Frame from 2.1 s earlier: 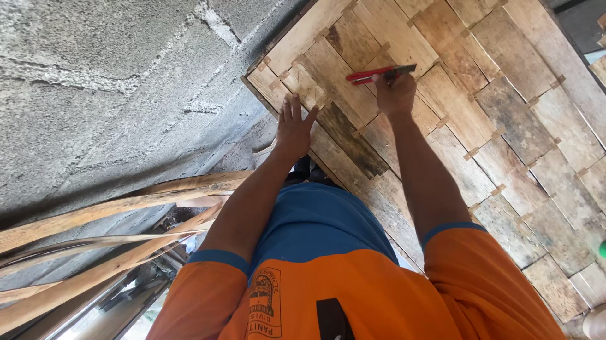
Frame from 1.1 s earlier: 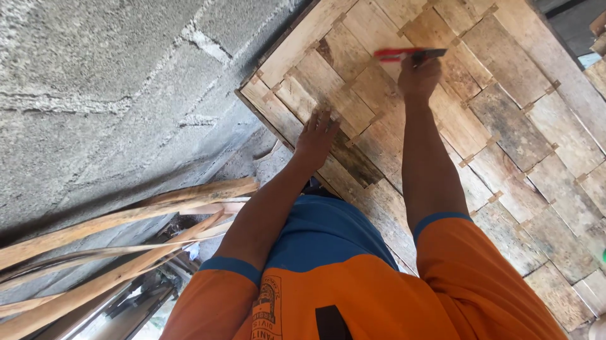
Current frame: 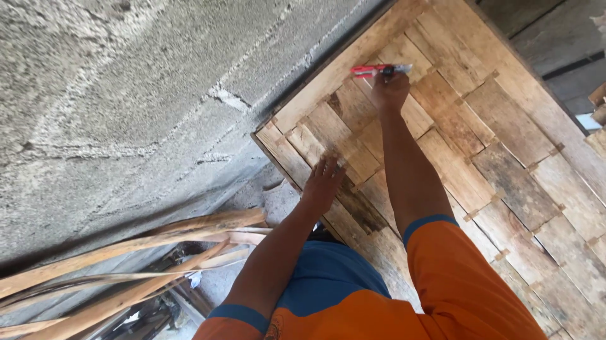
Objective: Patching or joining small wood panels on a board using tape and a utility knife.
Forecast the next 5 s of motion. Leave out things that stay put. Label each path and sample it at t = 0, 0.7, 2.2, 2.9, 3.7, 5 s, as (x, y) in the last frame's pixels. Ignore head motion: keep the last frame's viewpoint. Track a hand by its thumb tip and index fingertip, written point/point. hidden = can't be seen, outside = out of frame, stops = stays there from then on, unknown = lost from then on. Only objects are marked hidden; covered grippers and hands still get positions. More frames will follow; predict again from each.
red utility knife: (381, 70) (375, 68) (428, 37) (436, 27) (488, 60) (423, 102)
right hand: (376, 70)/(384, 79) (370, 70)/(380, 76) (420, 35)/(429, 42) (430, 28)/(441, 35) (483, 55)/(486, 62) (422, 100)/(432, 110)

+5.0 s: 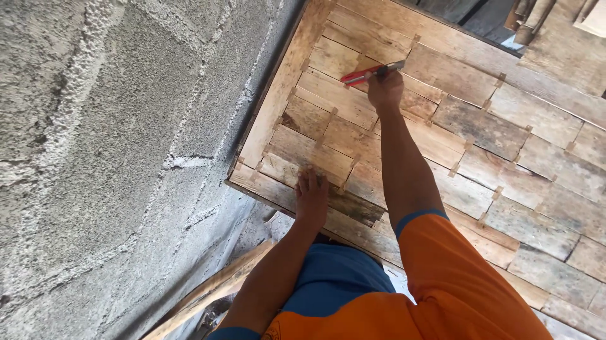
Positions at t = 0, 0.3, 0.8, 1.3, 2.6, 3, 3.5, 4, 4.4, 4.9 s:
red utility knife: (373, 73) (381, 81) (400, 94) (399, 140) (419, 272) (420, 229) (386, 176) (393, 169) (389, 168) (388, 175)
left hand: (322, 198)/(323, 173) (321, 202)/(322, 175) (318, 196)/(319, 175) (314, 208)/(316, 180) (377, 222)/(395, 183) (362, 251)/(369, 223) (344, 236)/(342, 204) (342, 238)/(342, 204) (340, 242)/(341, 204) (338, 244)/(340, 204)
right hand: (371, 71)/(384, 76) (374, 77)/(383, 82) (393, 91)/(398, 97) (398, 138)/(402, 144) (416, 271)/(414, 272) (416, 227)/(419, 227) (382, 173)/(387, 176) (393, 167)/(401, 172) (388, 167)/(396, 170) (381, 175)/(388, 178)

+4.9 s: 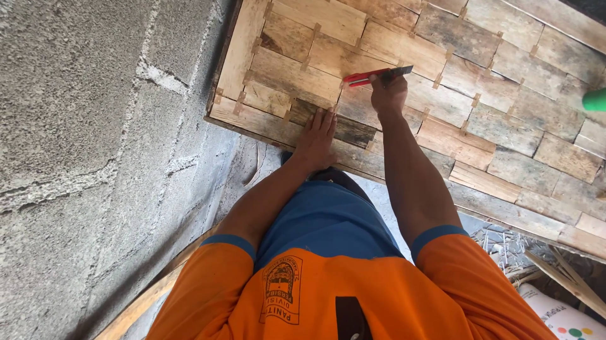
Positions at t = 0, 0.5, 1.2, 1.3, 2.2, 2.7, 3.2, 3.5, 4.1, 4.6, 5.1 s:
red utility knife: (377, 76) (381, 89) (363, 94) (358, 98) (406, 111) (393, 134) (434, 147) (426, 136) (440, 129) (420, 151) (429, 186)
left hand: (339, 160)/(334, 116) (342, 162)/(334, 120) (342, 161)/(329, 121) (343, 161)/(329, 121) (357, 169)/(349, 131) (364, 181)/(361, 142) (365, 179)/(364, 142) (366, 179)/(370, 145) (362, 183)/(369, 144) (366, 183)/(370, 143) (367, 178)/(375, 154)
right hand: (370, 77)/(377, 80) (377, 86)/(384, 89) (357, 96)/(366, 99) (354, 100)/(360, 101) (401, 111)/(406, 114) (392, 135)/(396, 135) (428, 144)/(428, 150) (421, 135)/(426, 140) (434, 128)/(438, 131) (415, 151)/(418, 152) (423, 186)/(425, 183)

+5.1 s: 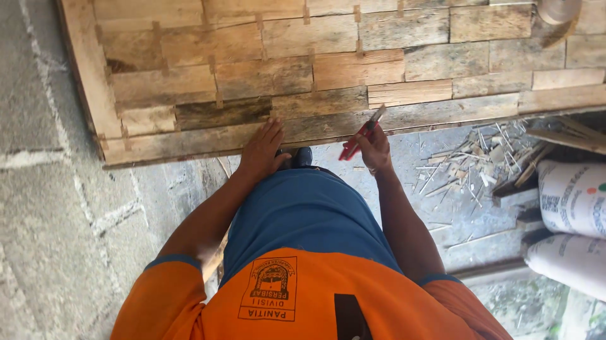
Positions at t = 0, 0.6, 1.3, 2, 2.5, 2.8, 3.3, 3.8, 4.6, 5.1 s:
red utility knife: (364, 132) (421, 127) (513, 98) (520, 99) (535, 60) (535, 50) (529, 51) (524, 51) (542, 54) (536, 70)
small strip of brown tape: hidden hidden hidden hidden hidden hidden hidden hidden (508, 56) (497, 30)
left hand: (289, 157)/(283, 129) (307, 146)/(306, 126) (458, 84)/(449, 78) (515, 44)/(515, 45) (507, 41)/(511, 38) (500, 49)/(512, 37) (508, 47)/(523, 36) (506, 48)/(524, 38) (509, 60)/(501, 49) (488, 32)/(480, 33)
right hand: (357, 135)/(359, 131) (417, 130)/(418, 126) (513, 100)/(516, 97) (523, 102)/(524, 100) (552, 64)/(551, 58) (553, 52)/(552, 47) (546, 52)/(545, 46) (540, 53)/(538, 47) (548, 57)/(559, 47) (512, 28)/(510, 26)

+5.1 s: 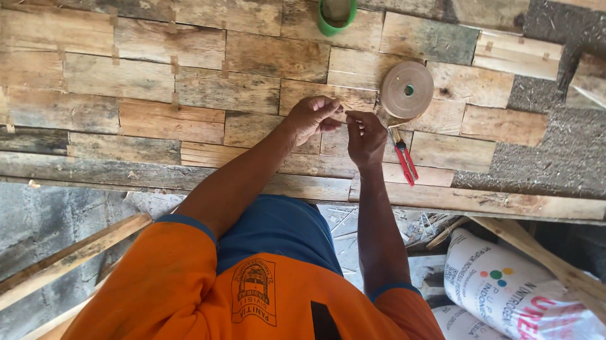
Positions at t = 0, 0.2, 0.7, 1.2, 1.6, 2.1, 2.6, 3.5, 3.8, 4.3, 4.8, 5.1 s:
green cup with sponge: (336, 15) (336, 15) (354, 11) (339, 20) (309, 84) (300, 92) (307, 88) stops
small strip of brown tape: (344, 113) (335, 100) (356, 150) (357, 164) (336, 137) (322, 116) (306, 113) (302, 95) (307, 93) (315, 94) (308, 97) (308, 98)
left hand: (339, 112)/(340, 108) (334, 103)/(330, 101) (348, 37)/outside (332, 42)/outside (306, 107)/(295, 45) (289, 112)/(282, 76) (304, 109)/(303, 98) (289, 87)/(281, 76) (306, 92)/(290, 76) (301, 88)/(287, 75) (306, 97)/(303, 86) (301, 95)/(301, 85)
right hand: (348, 119)/(346, 115) (335, 106)/(337, 99) (356, 154)/(359, 153) (357, 168)/(360, 166) (336, 141)/(340, 139) (320, 122)/(326, 113) (305, 121)/(309, 111) (310, 96)/(321, 89) (306, 93)/(319, 89) (323, 96)/(335, 97) (316, 96)/(325, 93) (315, 95)/(324, 90)

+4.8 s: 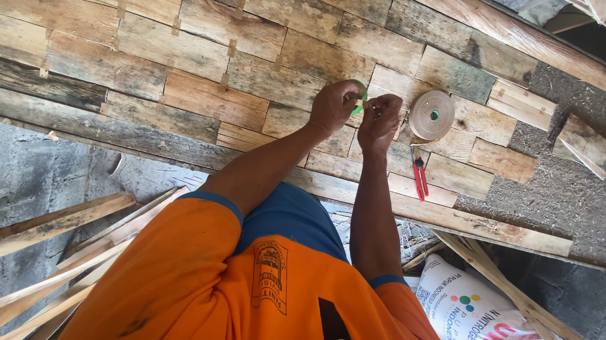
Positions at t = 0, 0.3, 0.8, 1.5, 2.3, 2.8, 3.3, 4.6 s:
small strip of brown tape: (362, 102) (360, 102) (353, 98) (348, 98) (357, 132) (351, 142) (256, 132) (103, 100)
left hand: (360, 101)/(360, 90) (354, 99)/(357, 90) (356, 96)/(348, 82) (338, 94)/(335, 77) (305, 157)/(308, 123) (305, 157)/(306, 122) (254, 135)/(254, 128) (67, 129)/(68, 127)
right hand: (367, 102)/(379, 101) (367, 102)/(378, 98) (354, 99)/(367, 91) (373, 101)/(373, 98) (362, 134)/(364, 139) (356, 145)/(358, 147) (261, 127)/(266, 127) (105, 97)/(112, 98)

